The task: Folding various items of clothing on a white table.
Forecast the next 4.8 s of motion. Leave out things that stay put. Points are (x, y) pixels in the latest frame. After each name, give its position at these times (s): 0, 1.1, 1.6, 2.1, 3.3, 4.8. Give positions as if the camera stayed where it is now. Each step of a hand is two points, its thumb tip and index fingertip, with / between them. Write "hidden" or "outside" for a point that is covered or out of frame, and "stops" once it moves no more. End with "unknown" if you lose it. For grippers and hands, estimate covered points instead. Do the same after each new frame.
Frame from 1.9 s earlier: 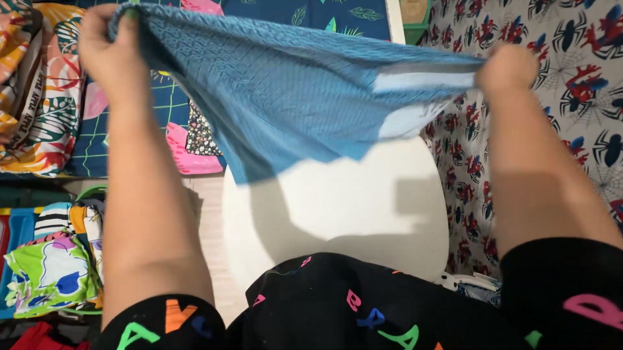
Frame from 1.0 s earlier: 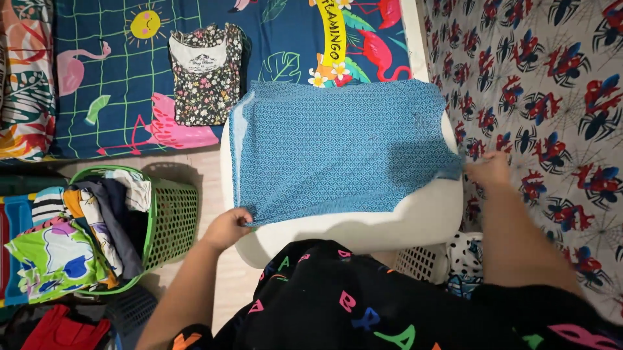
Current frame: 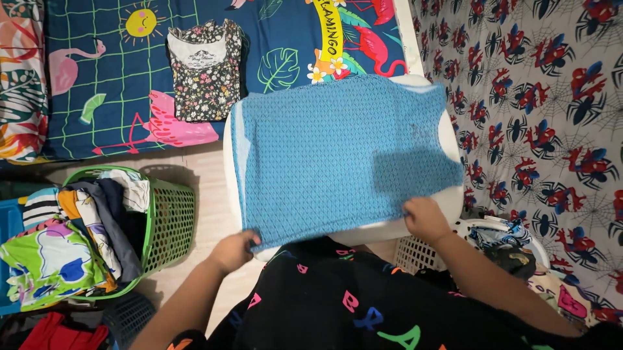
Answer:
blue patterned sleeveless top: (341, 158) (343, 159) (342, 161) (340, 174) (317, 183) (363, 180)
left hand: (249, 256)/(256, 243) (253, 161)/(244, 145) (250, 119)/(256, 107) (249, 176)/(248, 168) (223, 196)/(217, 191) (329, 179)/(320, 174)
right hand: (409, 216)/(407, 213) (398, 139)/(395, 126) (379, 102)/(371, 92) (403, 151)/(403, 146) (326, 184)/(327, 161) (388, 180)/(393, 178)

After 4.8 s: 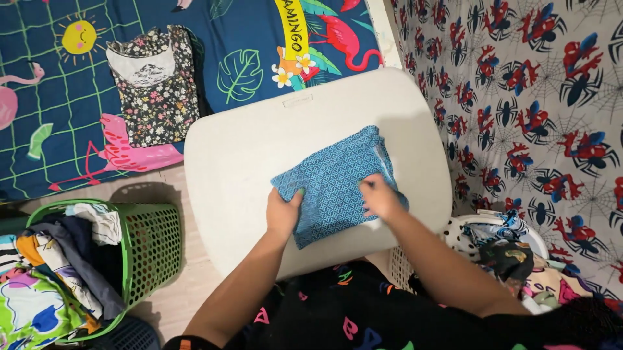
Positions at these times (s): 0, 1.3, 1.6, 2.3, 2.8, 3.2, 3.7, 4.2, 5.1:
blue patterned sleeveless top: (338, 187) (304, 196) (278, 205) (225, 225) (175, 207) (160, 165) (129, 50) (133, 62) (136, 80)
left hand: (301, 191)/(292, 186) (268, 212)/(283, 202) (252, 218)/(256, 190) (194, 219)/(201, 204) (149, 205)/(152, 184) (131, 158)/(138, 141) (99, 58)/(97, 42) (135, 96)/(121, 73) (119, 129)/(95, 104)
right hand: (363, 182)/(369, 178) (330, 176)/(294, 163) (301, 181)/(267, 172) (244, 198)/(233, 195) (195, 186)/(192, 181) (181, 148)/(180, 145) (143, 42)/(150, 33) (163, 74)/(168, 52) (140, 123)/(144, 100)

